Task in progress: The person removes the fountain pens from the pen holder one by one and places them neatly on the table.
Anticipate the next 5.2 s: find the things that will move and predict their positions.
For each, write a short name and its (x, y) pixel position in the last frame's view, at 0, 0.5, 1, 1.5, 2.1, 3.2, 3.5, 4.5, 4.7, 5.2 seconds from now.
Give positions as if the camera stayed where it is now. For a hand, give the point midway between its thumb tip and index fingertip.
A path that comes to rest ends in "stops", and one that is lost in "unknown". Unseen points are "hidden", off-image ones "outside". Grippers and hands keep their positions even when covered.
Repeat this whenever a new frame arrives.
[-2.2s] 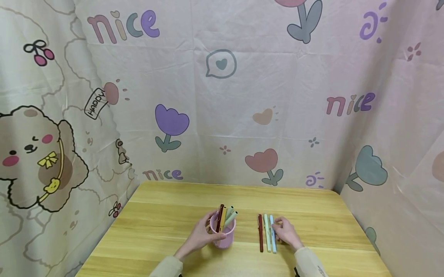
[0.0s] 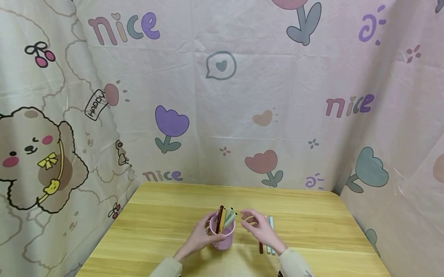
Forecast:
pale green fountain pen: (227, 223) (227, 223) (227, 223) (227, 223) (228, 222) (230, 224) (232, 224) (242, 219) (247, 217) (260, 216)
right hand: (237, 221) (233, 222) (231, 222) (230, 221) (229, 220) (231, 222) (234, 223) (247, 217) (252, 214) (266, 209)

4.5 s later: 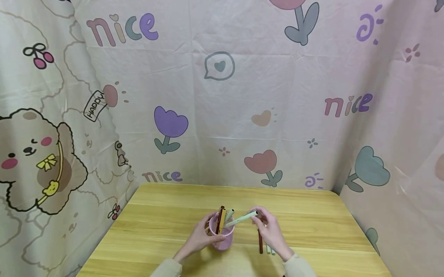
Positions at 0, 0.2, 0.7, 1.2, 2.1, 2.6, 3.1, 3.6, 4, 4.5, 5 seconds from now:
pale green fountain pen: (241, 219) (246, 216) (260, 215) (271, 217) (282, 228) (286, 230) (284, 235) (282, 237) stops
right hand: (246, 217) (252, 214) (265, 208) (277, 205) (280, 211) (280, 219) (278, 225) (275, 230) stops

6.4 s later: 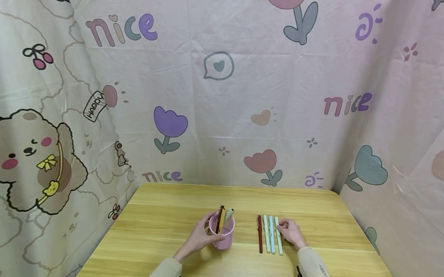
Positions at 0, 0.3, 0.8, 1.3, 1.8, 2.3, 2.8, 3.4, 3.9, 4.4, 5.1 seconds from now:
right hand: (275, 229) (275, 228) (275, 228) (276, 228) (276, 228) (277, 227) (272, 224) (261, 223) (250, 222) (238, 220) (227, 216)

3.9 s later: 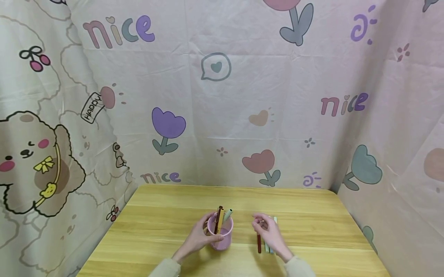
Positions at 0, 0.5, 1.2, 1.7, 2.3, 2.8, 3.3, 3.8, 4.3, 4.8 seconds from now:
pale green fountain pen: (225, 221) (225, 221) (225, 221) (225, 221) (227, 222) (228, 222) (230, 221) (235, 218) (245, 211) (255, 211)
right hand: (248, 222) (236, 220) (225, 216) (223, 217) (224, 219) (226, 218) (230, 216) (235, 214) (246, 208) (257, 207)

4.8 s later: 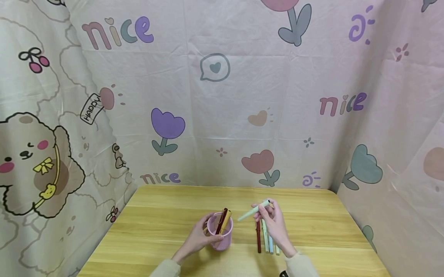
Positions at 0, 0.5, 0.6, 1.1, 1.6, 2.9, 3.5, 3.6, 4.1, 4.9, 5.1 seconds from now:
pale green fountain pen: (254, 211) (264, 211) (266, 213) (275, 217) (285, 226) (286, 234) (286, 236) stops
right hand: (256, 207) (262, 211) (264, 211) (271, 213) (278, 217) (280, 227) stops

